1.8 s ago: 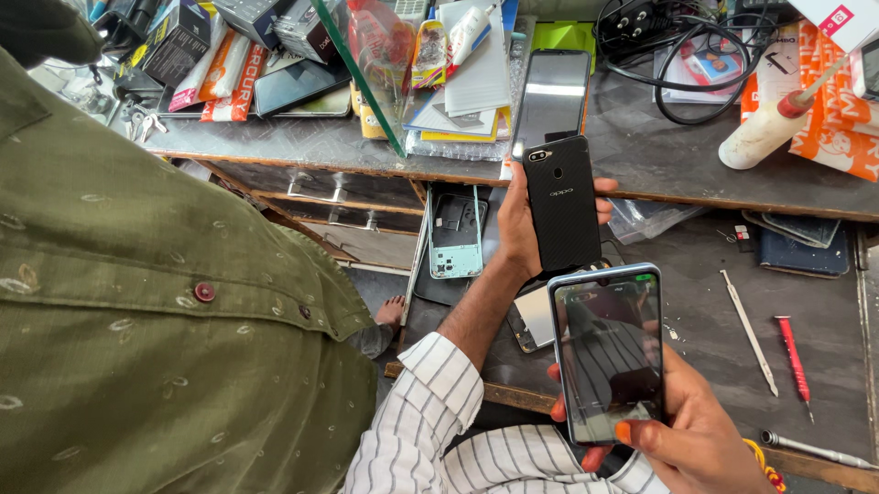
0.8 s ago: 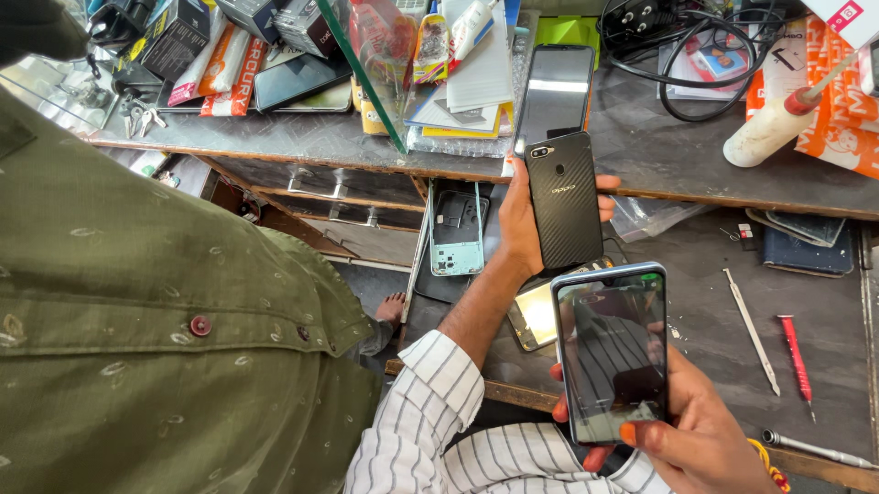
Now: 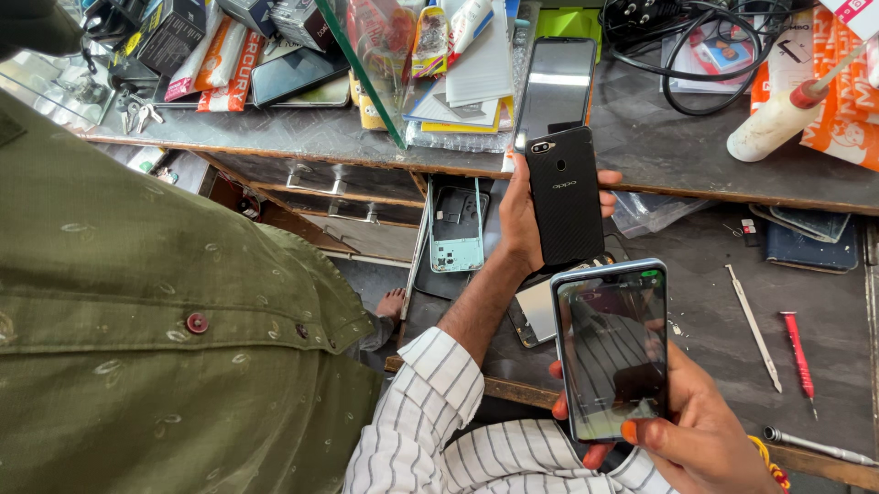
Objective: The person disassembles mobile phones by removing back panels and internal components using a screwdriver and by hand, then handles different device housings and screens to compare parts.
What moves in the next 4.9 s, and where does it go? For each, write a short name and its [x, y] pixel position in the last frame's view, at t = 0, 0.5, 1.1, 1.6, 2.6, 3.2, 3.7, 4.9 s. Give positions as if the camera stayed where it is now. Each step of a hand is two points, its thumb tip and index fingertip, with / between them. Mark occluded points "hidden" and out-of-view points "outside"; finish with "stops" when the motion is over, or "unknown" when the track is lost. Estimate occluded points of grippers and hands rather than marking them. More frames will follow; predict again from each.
black Oppo back panel: [564, 196] [564, 198] [564, 199] [562, 200] [656, 144] [662, 138] [656, 135] [602, 289]
blue-edged smartphone: [613, 351] [612, 353] [611, 354] [613, 352] [695, 352] [701, 353] [705, 346] [687, 335]
left hand: [509, 155]/[592, 155] [510, 157]/[589, 155] [509, 160]/[591, 159] [507, 161]/[588, 160] [705, 162]/[651, 111] [696, 153]/[650, 91] [684, 152]/[650, 76] [614, 313]/[618, 228]
right hand: [630, 419]/[599, 326] [631, 422]/[599, 327] [636, 422]/[596, 331] [640, 418]/[600, 330] [722, 382]/[682, 335] [728, 384]/[682, 334] [741, 376]/[686, 329] [731, 346]/[671, 319]

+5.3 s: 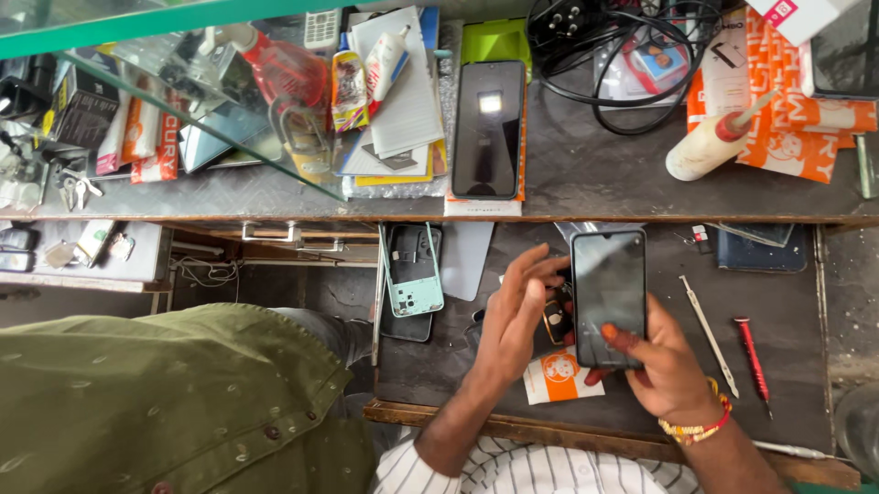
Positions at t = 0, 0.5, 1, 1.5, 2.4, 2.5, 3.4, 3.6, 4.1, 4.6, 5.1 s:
black Oppo back panel: [551, 318] [525, 320] stops
blue-edged smartphone: [608, 299] [570, 270] [563, 269] [566, 268] [562, 270] stops
left hand: [546, 284]/[544, 245] [514, 256]/[533, 219] [531, 262]/[530, 221] [541, 285]/[532, 221] [535, 281]/[531, 222] [536, 282]/[531, 222] [536, 283]/[529, 220] [536, 282]/[528, 220] [534, 275]/[529, 223] [532, 265]/[531, 228] [523, 258]/[530, 228]
right hand: [617, 320]/[600, 303] [619, 260]/[565, 266] [583, 286]/[555, 259] [599, 271]/[563, 260] [589, 310]/[556, 264] [590, 308]/[556, 265] [585, 314]/[556, 262] [588, 313]/[556, 260] [584, 316]/[555, 256] [579, 313]/[552, 265] [565, 304]/[548, 262]

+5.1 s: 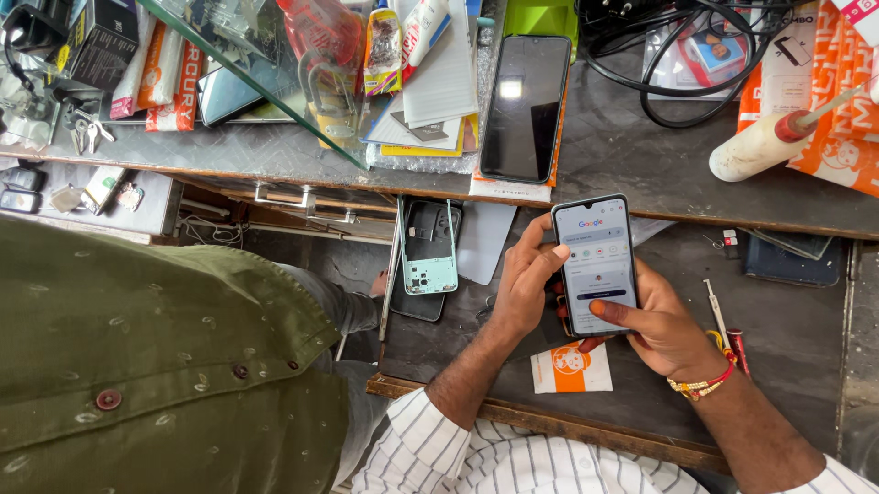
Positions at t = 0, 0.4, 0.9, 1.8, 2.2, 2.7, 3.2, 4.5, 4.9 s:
blue-edged smartphone: [596, 265] [598, 266] [601, 271] [609, 267] [637, 251] [638, 238] [627, 184] [603, 174] [589, 175]
left hand: [561, 249]/[571, 219] [554, 249]/[571, 217] [554, 249]/[570, 215] [537, 259]/[554, 231] [97, 301]/[79, 295] [91, 384]/[63, 374] [93, 379]/[84, 363] [58, 357]/[14, 372] [99, 337]/[78, 334]
right hand: [599, 301]/[584, 257] [653, 253]/[583, 261] [646, 258]/[586, 260] [656, 260]/[588, 259] [688, 253]/[603, 247] [705, 238]/[618, 231] [675, 191]/[604, 200] [620, 246]/[628, 231] [604, 244]/[615, 217]

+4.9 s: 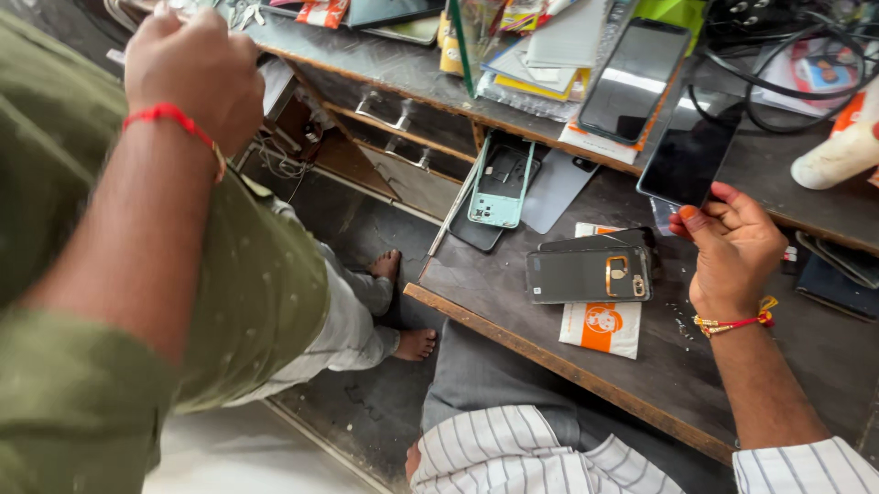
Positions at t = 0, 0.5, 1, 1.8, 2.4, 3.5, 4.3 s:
blue-edged smartphone: [689, 148] [719, 126] [741, 105] [741, 41] stops
small black keypad phone: hidden hidden hidden hidden outside outside [652, 294]
left hand: [222, 101]/[206, 90] [202, 72]/[207, 74] [202, 56]/[200, 50] [477, 235]/[462, 255] [550, 268]/[529, 256] [538, 272]/[572, 288] [568, 252]/[605, 275]
right hand: [690, 207]/[708, 187] [722, 191]/[744, 167] [741, 180]/[744, 185] [833, 183]/[847, 185] [848, 343]/[842, 347] [664, 339]/[643, 287] [694, 339]/[666, 295]

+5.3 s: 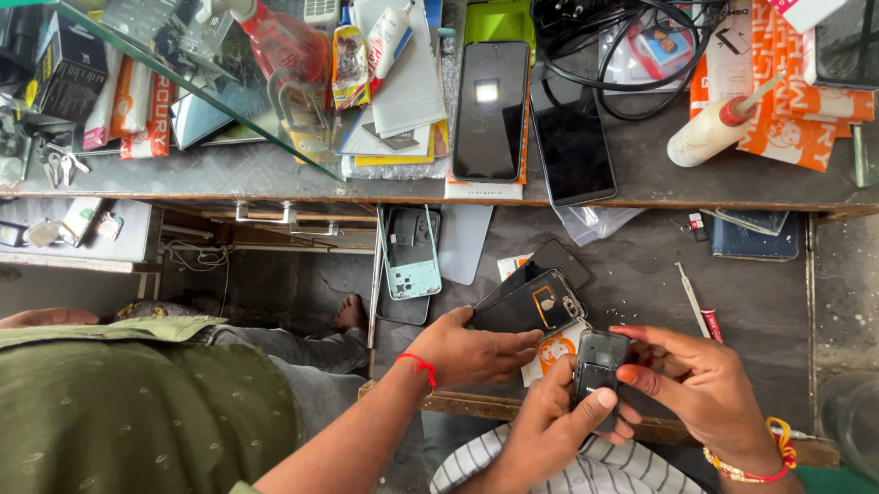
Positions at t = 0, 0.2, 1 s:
right hand: [628, 377]/[620, 333] [636, 377]/[630, 336] [648, 383]/[642, 350]

